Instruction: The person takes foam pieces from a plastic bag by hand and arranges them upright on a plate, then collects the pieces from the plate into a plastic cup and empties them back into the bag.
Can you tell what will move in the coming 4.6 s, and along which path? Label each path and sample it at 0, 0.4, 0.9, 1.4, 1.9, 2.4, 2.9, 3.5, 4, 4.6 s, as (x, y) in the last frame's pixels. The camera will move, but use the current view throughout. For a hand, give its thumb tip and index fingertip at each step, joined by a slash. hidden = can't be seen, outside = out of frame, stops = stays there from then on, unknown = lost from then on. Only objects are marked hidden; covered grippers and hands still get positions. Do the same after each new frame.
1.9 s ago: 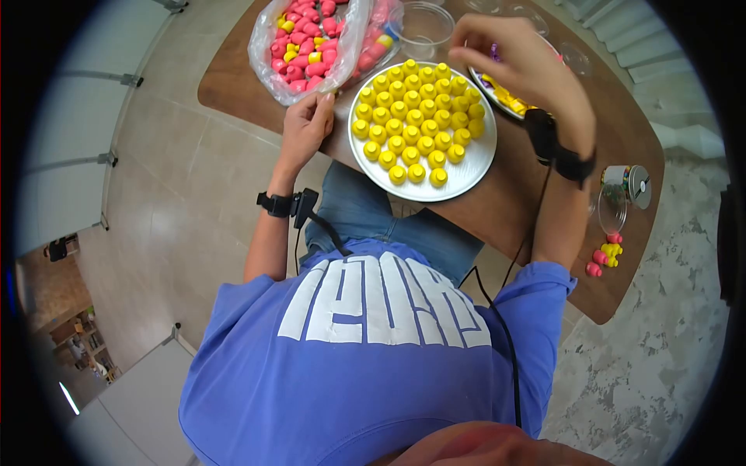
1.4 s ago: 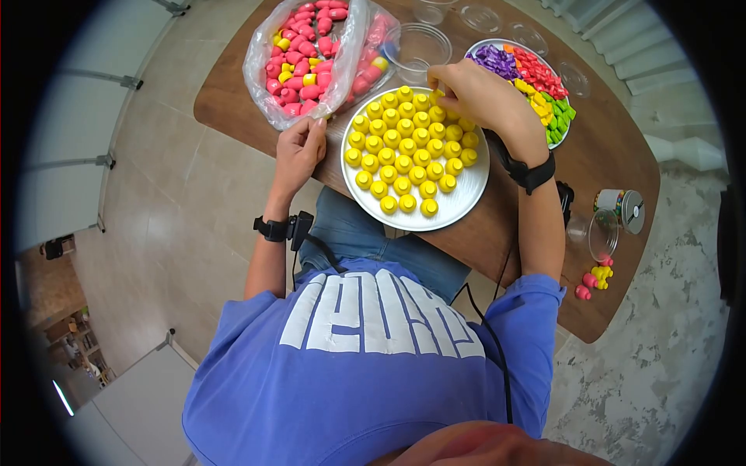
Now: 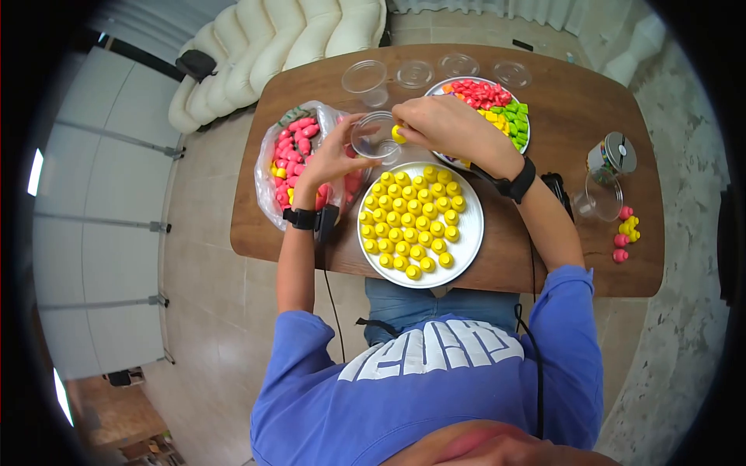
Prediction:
clear plastic cup: (377, 137) (381, 138) (382, 142) (367, 121) (368, 131) (362, 130) (372, 132) (385, 136) stops
yellow foam piece: (399, 135) (396, 141) (386, 153) (348, 121) (357, 138) (378, 142) (384, 146) (387, 151) (376, 152) (365, 139)
yellow foam piece: (430, 174) (430, 174) (430, 174) (430, 174) (430, 174) (430, 174) (430, 174) (408, 153) (387, 149) (371, 148)
left hand: (379, 164)/(370, 117) (383, 162)/(385, 120) (377, 166)/(378, 124) (365, 141)/(352, 100) (362, 154)/(359, 107) (365, 157)/(359, 108) (373, 156)/(368, 119) (378, 162)/(376, 123) stops
right hand: (401, 131)/(409, 121) (402, 141)/(405, 133) (395, 145)/(399, 137) (406, 162)/(404, 149) (415, 166)/(410, 148) (418, 166)/(410, 145) (425, 166)/(417, 155) (407, 150)/(405, 141) (381, 147)/(381, 142) (377, 151)/(372, 142)

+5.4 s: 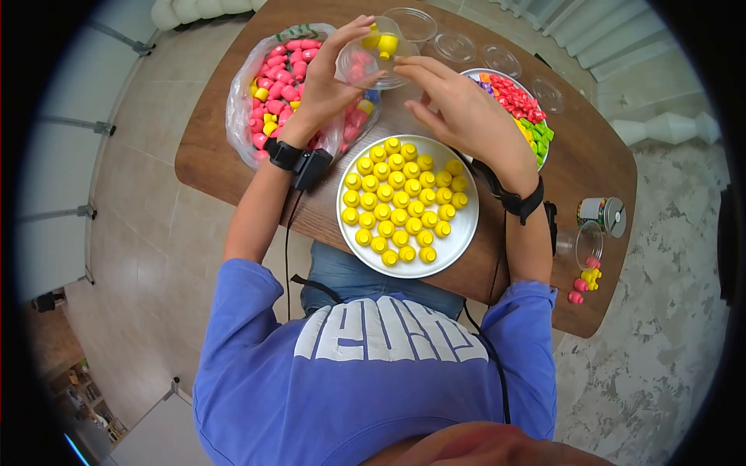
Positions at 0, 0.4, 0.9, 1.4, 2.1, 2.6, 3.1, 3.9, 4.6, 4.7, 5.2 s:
clear plastic cup: (374, 54) (376, 50) (393, 78) (402, 89) (400, 87) (401, 88) (400, 85) (401, 93) (402, 89) stops
yellow foam piece: (369, 37) (372, 31) (402, 69) (391, 84) (390, 82) (387, 80) (393, 85) (391, 84) (396, 70) (407, 71) (406, 81)
yellow foam piece: (387, 45) (381, 45) (387, 81) (396, 92) (402, 105) (406, 105) (410, 108) (400, 98) (396, 98) (395, 94) (390, 88)
left hand: (385, 75)/(370, 26) (380, 71)/(370, 33) (389, 92)/(390, 43) (396, 104)/(403, 54) (393, 108)/(399, 56) (395, 109)/(404, 59) (393, 105)/(398, 54) (395, 110)/(408, 62) (395, 109)/(404, 61) (396, 109)/(403, 60) (395, 109)/(396, 56)
right hand: (415, 104)/(403, 72) (405, 125)/(390, 71) (408, 131)/(392, 83) (414, 129)/(406, 83) (405, 131)/(401, 96) (403, 129)/(404, 99) (402, 126)/(406, 100) (402, 112)/(405, 86) (398, 111)/(393, 87) (399, 111)/(395, 87) (412, 105)/(412, 90)

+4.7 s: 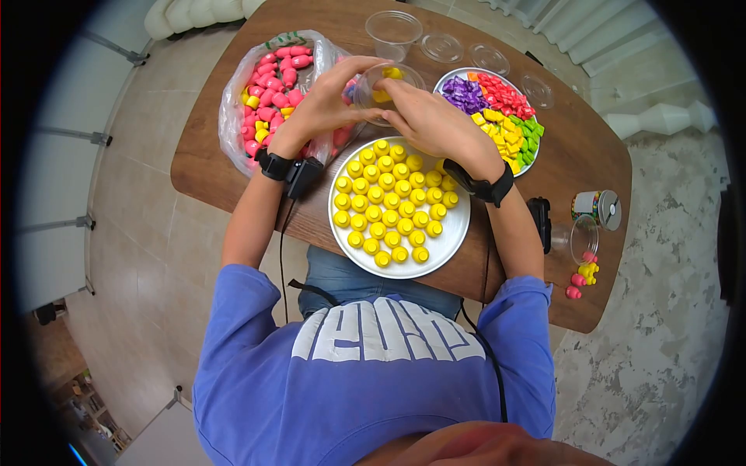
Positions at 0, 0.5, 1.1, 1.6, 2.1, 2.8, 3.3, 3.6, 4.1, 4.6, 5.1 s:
yellow foam piece: (392, 73) (392, 84) (390, 87) (392, 92) (397, 108) (394, 111) (392, 113) (395, 113) (395, 116) (394, 116) hidden
yellow foam piece: (381, 97) (375, 91) (373, 92) (375, 96) (382, 106) (380, 110) (378, 113) (381, 112) (381, 114) (379, 114) hidden
yellow foam piece: (414, 162) (414, 162) (414, 162) (414, 162) (414, 162) (414, 162) (414, 162) (414, 162) (414, 149) (392, 100) (389, 106)
left hand: (383, 111)/(388, 62) (383, 112)/(381, 60) (379, 110)/(383, 62) (382, 113)/(382, 62) (386, 122)/(382, 72) (383, 124)/(385, 80) (382, 124)/(383, 82) (384, 121)/(385, 83) stops
right hand: (385, 113)/(381, 90) (399, 107)/(398, 92) (401, 111)/(407, 104) (404, 105)/(403, 95) (402, 100)/(387, 87) (386, 107)/(383, 101) (391, 97)/(381, 88) (413, 155)/(412, 143) (423, 153)/(420, 141) (393, 94)/(388, 83) (388, 144)/(384, 130)

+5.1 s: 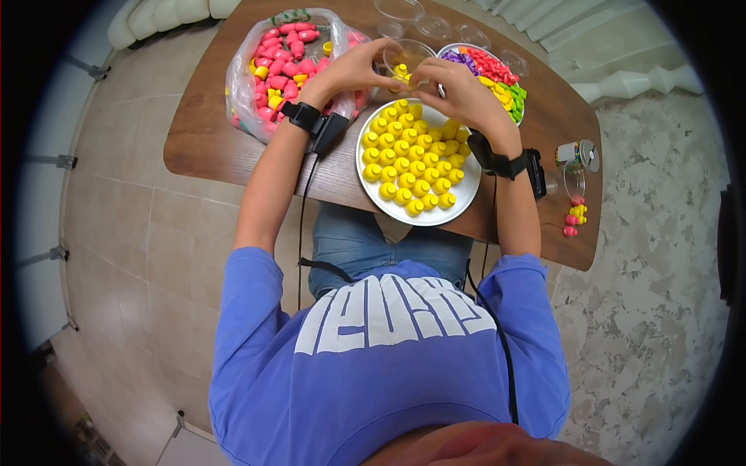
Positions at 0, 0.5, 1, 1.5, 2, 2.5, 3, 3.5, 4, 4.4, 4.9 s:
yellow foam piece: (415, 111) (419, 112) (416, 71) (417, 70) (417, 70) (417, 71) (416, 71) (416, 73) (417, 71) (417, 70) hidden
yellow foam piece: (451, 127) (451, 127) (451, 127) (451, 127) (453, 123) (449, 84) (405, 59) stops
right hand: (419, 97)/(415, 85) (430, 113)/(425, 104) (426, 67)/(418, 58) (430, 69)/(425, 57) (458, 120)/(460, 113) (465, 84)/(467, 74) (411, 49)/(410, 39) (407, 54)/(407, 46) (408, 91)/(406, 81) (409, 107)/(391, 85) (416, 93)/(412, 80)

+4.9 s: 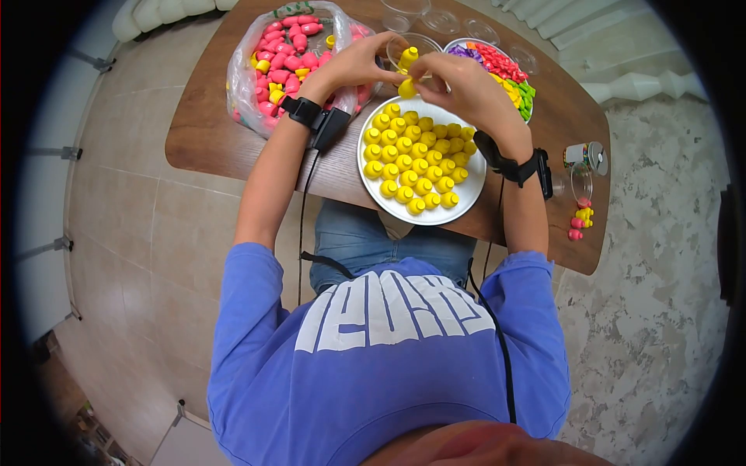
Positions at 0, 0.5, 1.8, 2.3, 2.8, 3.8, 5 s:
yellow foam piece: (407, 87) (408, 61) (406, 65) stops
right hand: (420, 90)/(415, 76) (410, 55)/(411, 43) (425, 104)/(424, 92) (416, 116)/(415, 104) (410, 125)/(412, 116) (667, 316)/(697, 305) (639, 311)/(694, 289)

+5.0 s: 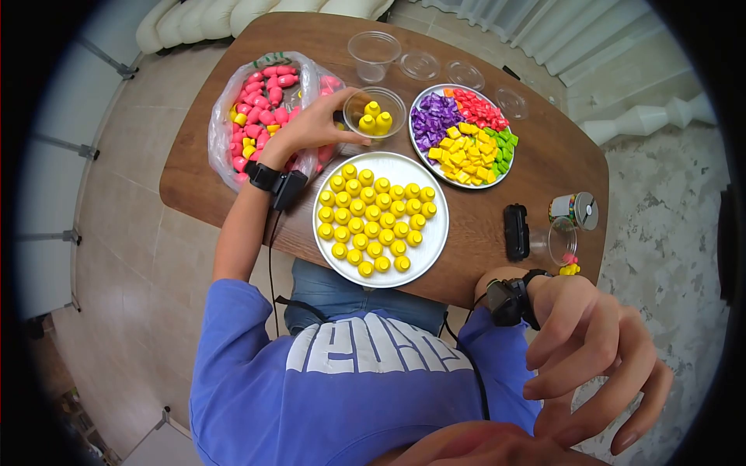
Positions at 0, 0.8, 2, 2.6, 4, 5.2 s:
clear plastic cup: (374, 115) (365, 97) (253, 71) (248, 76) (360, 111) (374, 124)
yellow foam piece: (384, 122) (378, 99) hidden hidden hidden hidden
yellow foam piece: (372, 111) (362, 90) hidden hidden hidden hidden
yellow foam piece: (367, 123) (360, 106) hidden hidden hidden hidden
left hand: (366, 142)/(371, 98) (363, 123)/(357, 82) (260, 82)/(235, 59) (242, 86)/(241, 58) (346, 133)/(349, 88) (359, 152)/(366, 101)
right hand: (525, 445)/(607, 448) (535, 449)/(614, 437) (520, 451)/(564, 443) (514, 448)/(554, 435) (525, 435)/(568, 425) (422, 240)/(431, 230)

